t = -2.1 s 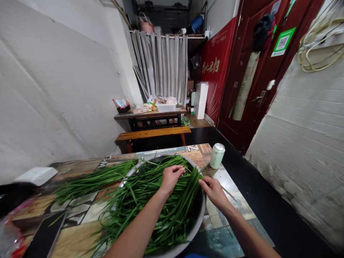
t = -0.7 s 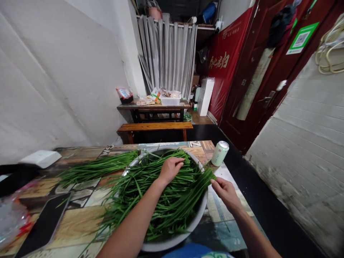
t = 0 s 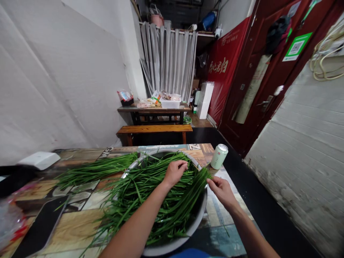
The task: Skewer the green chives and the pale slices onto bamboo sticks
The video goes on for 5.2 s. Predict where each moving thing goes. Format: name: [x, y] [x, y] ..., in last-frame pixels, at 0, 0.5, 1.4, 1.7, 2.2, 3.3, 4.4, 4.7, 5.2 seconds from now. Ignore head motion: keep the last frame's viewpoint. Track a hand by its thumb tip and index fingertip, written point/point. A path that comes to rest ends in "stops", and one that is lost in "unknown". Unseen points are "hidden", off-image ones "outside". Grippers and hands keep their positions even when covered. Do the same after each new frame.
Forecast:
bunch of green chives on a bamboo skewer: [191, 195] [189, 193] [189, 192] [190, 191] [195, 197] [192, 194] [205, 181] [190, 205] [190, 204]
left hand: [187, 165]/[190, 165] [186, 163]/[188, 163] [188, 165]/[189, 164] [189, 165]/[191, 164] [187, 174]/[188, 175] [190, 164]/[190, 164] [203, 193]/[206, 187] [170, 220]/[169, 218] [186, 185]/[187, 182]
right hand: [208, 180]/[211, 188] [204, 176]/[209, 184] [203, 176]/[208, 185] [206, 176]/[209, 185] [212, 184]/[214, 192] [207, 177]/[212, 185] [233, 172]/[233, 179] [213, 189]/[214, 197] [213, 192]/[216, 201]

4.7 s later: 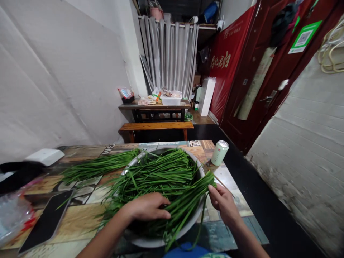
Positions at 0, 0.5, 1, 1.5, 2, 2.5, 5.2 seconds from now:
bunch of green chives on a bamboo skewer: [188, 201] [189, 199] [189, 197] [188, 194] [183, 187] [182, 187] hidden
left hand: [168, 214]/[168, 213] [185, 181]/[186, 178] [184, 176]/[185, 178] [184, 166]/[186, 165] [178, 159]/[179, 153] [179, 158]/[181, 155] [180, 164]/[182, 163]
right hand: [211, 185]/[213, 193] [212, 187]/[214, 197] [210, 186]/[213, 195] [204, 179]/[207, 187] [194, 168]/[198, 176] [193, 169]/[194, 175] unknown

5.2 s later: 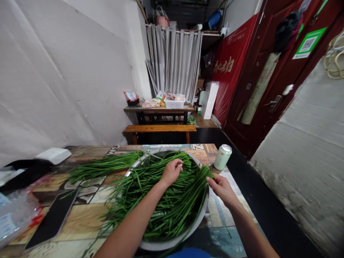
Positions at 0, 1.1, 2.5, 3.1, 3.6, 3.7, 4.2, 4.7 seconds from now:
bunch of green chives on a bamboo skewer: hidden [189, 190] [199, 196] [193, 189] stops

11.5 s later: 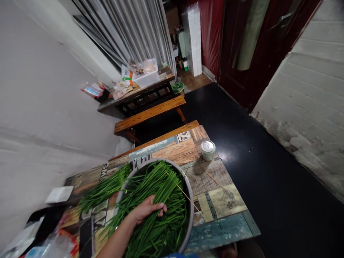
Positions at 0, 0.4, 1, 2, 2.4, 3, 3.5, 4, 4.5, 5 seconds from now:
bunch of green chives on a bamboo skewer: [160, 201] [161, 208] [154, 232] [167, 236] [165, 239] outside outside outside [174, 252] [169, 248]
left hand: [165, 205]/[167, 203] [161, 219]/[162, 222] [147, 255]/[151, 254] [148, 211]/[153, 206] [166, 186]/[169, 184] [129, 232]/[140, 216] [133, 233]/[144, 216] [141, 225]/[149, 210] [168, 208]/[169, 205] [156, 207]/[160, 202]

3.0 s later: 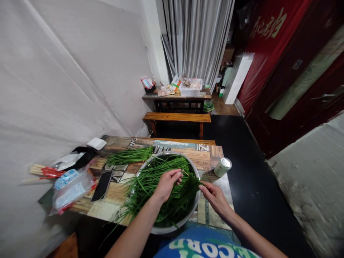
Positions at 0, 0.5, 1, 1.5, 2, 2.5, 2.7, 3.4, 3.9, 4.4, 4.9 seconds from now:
bunch of green chives on a bamboo skewer: [184, 196] [185, 196] [187, 198] [194, 203] [193, 198] [189, 197] [189, 196] [190, 197] [191, 197] [193, 202] [196, 202]
left hand: [182, 173]/[184, 171] [184, 174]/[187, 172] [183, 176]/[186, 172] [187, 184]/[187, 183] [188, 175]/[189, 174] [189, 173]/[190, 172] [189, 173]/[190, 172] [189, 174]/[190, 172] [190, 176]/[191, 175] [186, 182]/[188, 179] [185, 188]/[186, 185]
right hand: [200, 186]/[195, 183] [201, 186]/[198, 190] [205, 189]/[203, 194] [215, 201]/[215, 209] [211, 192]/[214, 201] [206, 187]/[211, 197] [206, 187]/[211, 196] [206, 187]/[212, 197] [208, 189]/[213, 198] [213, 194]/[218, 203] [216, 196]/[221, 206]

